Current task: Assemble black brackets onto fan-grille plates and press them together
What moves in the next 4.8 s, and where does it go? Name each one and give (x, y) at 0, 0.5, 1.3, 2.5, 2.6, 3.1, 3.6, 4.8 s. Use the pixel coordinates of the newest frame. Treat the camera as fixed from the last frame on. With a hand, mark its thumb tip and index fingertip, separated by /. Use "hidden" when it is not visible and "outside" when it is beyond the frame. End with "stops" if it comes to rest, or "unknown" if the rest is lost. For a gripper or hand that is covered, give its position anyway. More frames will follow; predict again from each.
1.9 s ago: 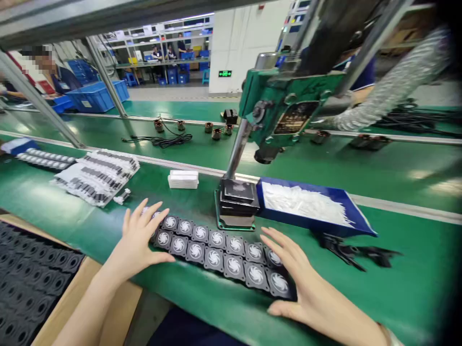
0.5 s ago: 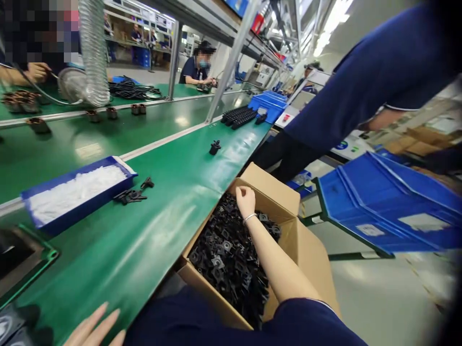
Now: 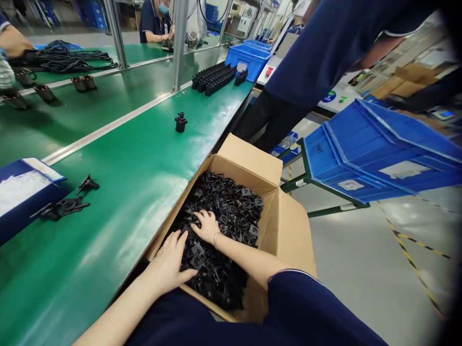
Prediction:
bunch of black brackets: hidden (211, 258) (220, 274) (223, 273) (222, 270) (221, 260) (229, 240) (72, 222)
left hand: (193, 272)/(187, 232) (198, 273)/(188, 228) (203, 292)/(200, 241) unknown
right hand: (193, 222)/(195, 212) (225, 237)/(230, 229) (227, 255)/(230, 259) (222, 249)/(216, 265) (221, 248)/(215, 264) (218, 243)/(211, 246) (225, 224)/(222, 218) (84, 194)/(83, 191)

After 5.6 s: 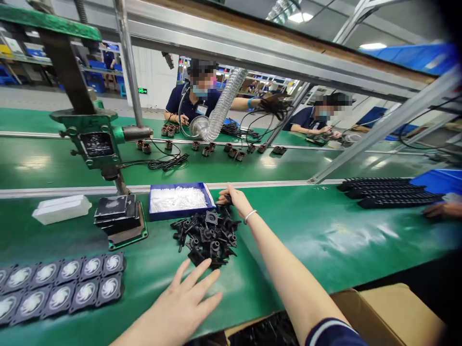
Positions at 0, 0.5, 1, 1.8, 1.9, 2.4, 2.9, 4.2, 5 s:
black plastic bracket: (226, 200) (171, 279) (159, 277) (146, 299) (143, 299) (143, 295) (122, 285) (103, 192) (277, 205)
square fan-grille plate: (110, 288) (110, 288) (123, 302) (135, 300) (134, 300) (135, 300) (121, 293) (105, 200) (270, 210)
press lever with red knob: (128, 62) (128, 62) (128, 62) (128, 62) (128, 62) (128, 62) (128, 62) (153, 55) (134, 55)
left hand: (195, 301)/(220, 294) (106, 300)/(109, 262) (123, 309)/(130, 275) (144, 308)/(137, 269) (143, 309)/(138, 269) (143, 310)/(139, 272) (122, 300)/(121, 272) (117, 199)/(111, 187) (117, 207)/(109, 186)
right hand: (226, 179)/(223, 191) (159, 286)/(163, 273) (155, 290)/(154, 270) (136, 308)/(140, 293) (132, 311)/(135, 296) (132, 306)/(137, 295) (131, 273)/(134, 246) (118, 121)/(162, 2) (267, 199)/(283, 200)

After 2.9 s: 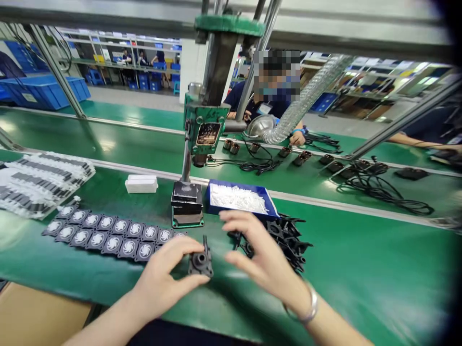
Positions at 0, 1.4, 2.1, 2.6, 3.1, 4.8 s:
black plastic bracket: (201, 261) (188, 176) (379, 239) (433, 265) stops
square fan-grille plate: (200, 268) (187, 183) (364, 243) (413, 268) stops
press lever with red knob: (258, 53) (300, 37) (257, 82) stops
stack of black blocks: (187, 200) (187, 200) (187, 200) (195, 197) (197, 198) (190, 199)
left hand: (203, 274)/(203, 250) (201, 184)/(192, 172) (196, 191)/(189, 172) (195, 203)/(202, 182) (198, 202)/(203, 182) unknown
right hand: (222, 255)/(222, 231) (287, 108)/outside (367, 227)/(395, 235) (407, 233)/outside (300, 232)/(301, 214) (196, 240)/(201, 224)

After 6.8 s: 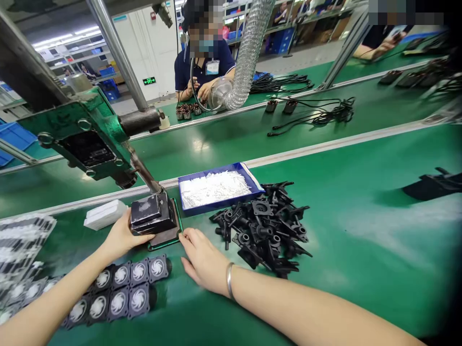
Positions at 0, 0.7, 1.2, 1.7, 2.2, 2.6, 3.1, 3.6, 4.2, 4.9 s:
black plastic bracket: hidden hidden hidden hidden hidden hidden hidden (225, 232) (230, 300) (226, 294)
square fan-grille plate: (157, 267) (157, 267) (157, 267) (157, 267) (157, 267) (157, 267) (157, 267) (176, 284) (204, 310) (202, 311)
left hand: (154, 232)/(145, 210) (154, 234)/(146, 210) (154, 234)/(146, 209) (153, 231)/(141, 203) (152, 233)/(141, 203) (149, 226)/(139, 198) (153, 222)/(147, 199) (162, 282)/(163, 264) (208, 323)/(200, 287) (208, 324)/(193, 284)
right hand: (185, 259)/(177, 238) (184, 259)/(174, 240) (185, 258)/(175, 240) (185, 259)/(174, 240) (186, 259)/(174, 241) (186, 259)/(174, 242) (184, 257)/(172, 243) (218, 237)/(219, 236) (247, 309)/(232, 300) (228, 300)/(228, 294)

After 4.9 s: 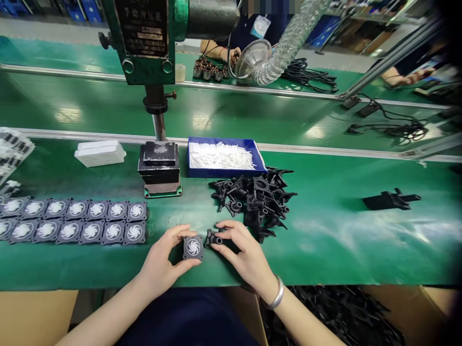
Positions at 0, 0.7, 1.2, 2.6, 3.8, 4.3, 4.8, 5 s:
black plastic bracket: (216, 239) (192, 247) (190, 248) (141, 121) (417, 189) outside hidden hidden
square fan-grille plate: (193, 248) (184, 247) (183, 249) (143, 135) (388, 193) (443, 192) hidden hidden
left hand: (195, 258)/(189, 228) (195, 257)/(190, 228) (196, 261)/(191, 233) (162, 145)/(149, 129) unknown
right hand: (216, 244)/(218, 240) (192, 253)/(189, 246) (190, 258)/(189, 252) unknown

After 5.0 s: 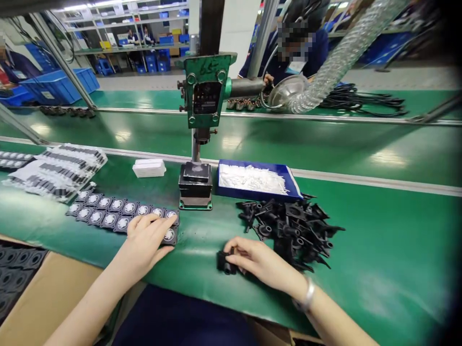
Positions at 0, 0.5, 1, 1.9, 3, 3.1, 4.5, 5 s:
black plastic bracket: (227, 261) (220, 254) (206, 248) (199, 246) (183, 145) (186, 146) outside outside
square fan-grille plate: (169, 235) (202, 257) (200, 253) (196, 251) (189, 159) (191, 158) outside outside
press lever with red knob: (261, 37) hidden hidden hidden outside hidden hidden hidden
left hand: (167, 241)/(174, 219) (201, 266)/(203, 238) (205, 263)/(203, 236) (205, 265)/(206, 240) (201, 162)/(194, 150) (201, 165)/(194, 152) unknown
right hand: (227, 254)/(226, 253) (220, 264)/(221, 255) (205, 261)/(208, 253) (200, 262)/(202, 249) unknown

